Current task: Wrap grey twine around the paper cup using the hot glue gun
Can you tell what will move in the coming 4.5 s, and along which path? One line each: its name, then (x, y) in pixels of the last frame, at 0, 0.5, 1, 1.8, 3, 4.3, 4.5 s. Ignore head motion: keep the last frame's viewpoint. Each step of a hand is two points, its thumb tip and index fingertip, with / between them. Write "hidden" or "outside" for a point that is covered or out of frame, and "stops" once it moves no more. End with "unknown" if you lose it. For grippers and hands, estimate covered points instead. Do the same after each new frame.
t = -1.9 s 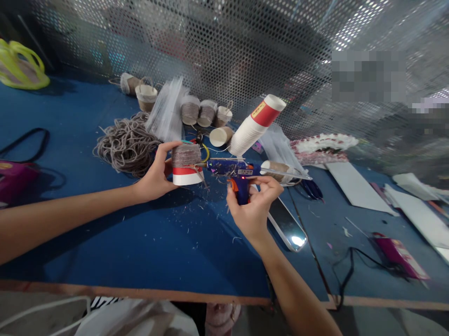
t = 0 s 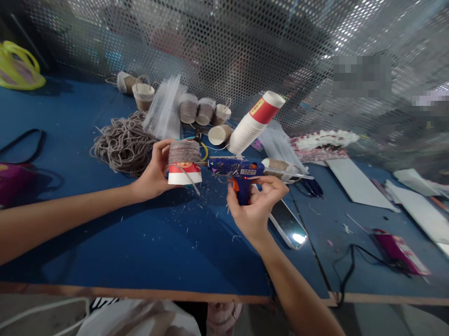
red and white paper cup partly wrapped in twine: (184, 162) (183, 161) (182, 160) (182, 159) (190, 175) stops
left hand: (189, 190)/(175, 145) (188, 188)/(175, 143) (187, 189)/(173, 142) (185, 187)/(171, 140) (189, 193)/(193, 153) (187, 195)/(186, 149) (186, 194)/(189, 153)
right hand: (228, 186)/(254, 180) (231, 185)/(256, 179) (232, 183)/(256, 177) (234, 179)/(255, 173) (218, 200)/(220, 195) (237, 182)/(232, 184) (218, 199)/(230, 184)

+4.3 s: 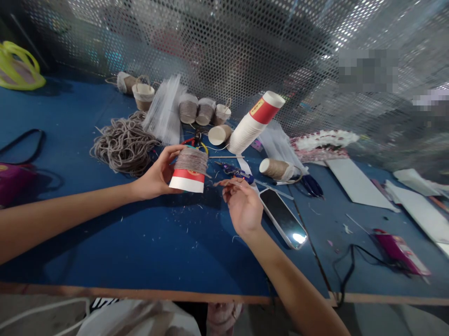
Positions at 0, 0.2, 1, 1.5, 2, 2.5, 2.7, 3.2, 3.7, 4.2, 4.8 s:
red and white paper cup partly wrapped in twine: (189, 171) (191, 173) (188, 175) (187, 173) (186, 169) (186, 168) (186, 167) (191, 177) (191, 177) (192, 177) (201, 183)
left hand: (187, 195)/(186, 149) (186, 194)/(189, 153) (184, 192)/(190, 153) (183, 191)/(189, 151) (183, 188)/(186, 147) (181, 188)/(185, 148) (181, 186)/(186, 146) (188, 197)/(191, 154) (188, 196)/(192, 156) (190, 200)/(189, 158) (191, 202)/(199, 153)
right hand: (237, 182)/(232, 184) (218, 199)/(230, 184) (202, 209)/(213, 189) (204, 211)/(208, 189) (210, 206)/(212, 190) (215, 211)/(221, 193) (214, 211)/(210, 202) (201, 212)/(212, 204) (205, 210)/(208, 207) (200, 210)/(231, 180) (203, 199)/(215, 173)

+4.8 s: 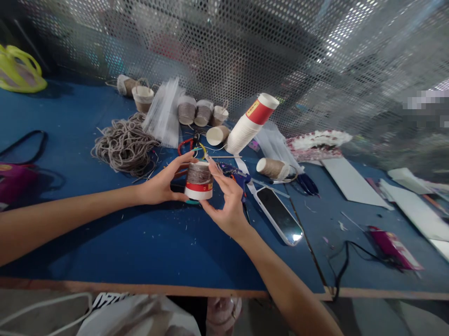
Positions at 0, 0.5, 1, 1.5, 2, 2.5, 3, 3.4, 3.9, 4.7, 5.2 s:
red and white paper cup partly wrapped in twine: (199, 181) (193, 168) (191, 164) (193, 175) (191, 181) (190, 181) (190, 180) (191, 178) (192, 177) (191, 170) (185, 149)
left hand: (190, 200)/(197, 152) (186, 186)/(186, 154) (184, 182)/(182, 150) (177, 190)/(195, 155) (173, 195)/(195, 163) (172, 195)/(194, 163) (174, 195)/(193, 161) (174, 194)/(193, 161) (176, 193)/(192, 160) (180, 187)/(188, 153) (157, 141)/(150, 138)
right hand: (201, 197)/(212, 171) (209, 211)/(208, 200) (224, 179)/(246, 176) (199, 207)/(203, 204) (207, 216)/(214, 216) (201, 216)/(206, 211) (237, 206)/(228, 202) (213, 207)/(210, 205) (210, 205)/(208, 203) (230, 197)/(227, 202) (232, 179)/(231, 184)

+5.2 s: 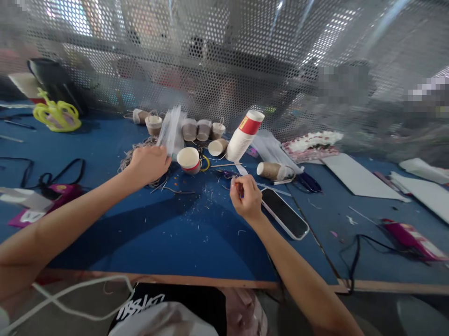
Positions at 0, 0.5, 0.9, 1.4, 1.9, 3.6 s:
left hand: (169, 158)/(163, 156) (162, 153)/(158, 162) (159, 142)/(154, 147) (164, 149)/(159, 154) (164, 148)/(159, 153) (162, 128)/(164, 133)
right hand: (233, 183)/(233, 187) (239, 191)/(251, 178) (260, 211)/(272, 192) (267, 205)/(277, 192) (266, 209)/(287, 197) (249, 184)/(258, 172)

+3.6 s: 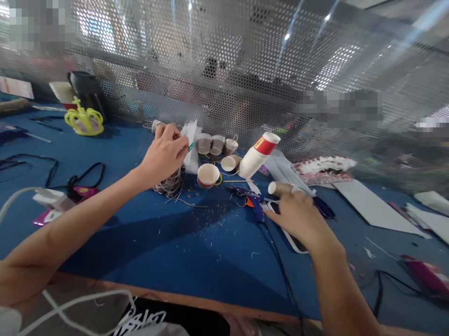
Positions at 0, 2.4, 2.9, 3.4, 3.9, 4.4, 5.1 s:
length of grey twine: hidden (278, 161) (257, 148) (211, 179) (211, 174) (240, 184) (210, 194)
right hand: (261, 204)/(270, 192) (293, 126)/(288, 145) (292, 108)/(273, 137) (200, 142)/(204, 158) (209, 150)/(211, 162) (286, 180)/(292, 189) (196, 217)/(209, 209)

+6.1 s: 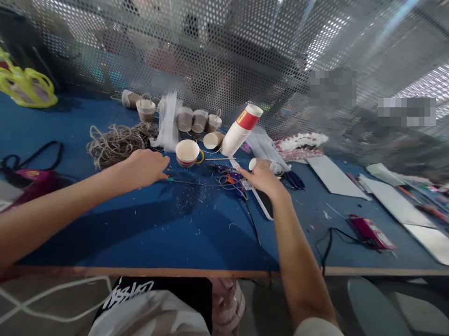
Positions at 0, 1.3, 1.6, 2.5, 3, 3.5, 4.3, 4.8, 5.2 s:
blue hot glue gun: (235, 178) (235, 177) (243, 171) (263, 155) (263, 156) (263, 158) (289, 155) (256, 154) (243, 162)
length of grey twine: (214, 184) (226, 191) (228, 192) (229, 192) (228, 189) (231, 188) (224, 188) (218, 187) (218, 187)
left hand: (168, 174)/(161, 170) (211, 195)/(212, 186) (215, 197)/(221, 180) (213, 198)/(218, 192) (211, 188)/(215, 181) (226, 190)/(228, 174) (227, 175)/(230, 164) (187, 170)/(180, 144) (191, 166)/(179, 145)
right hand: (235, 166)/(244, 171) (226, 170)/(238, 180) unknown

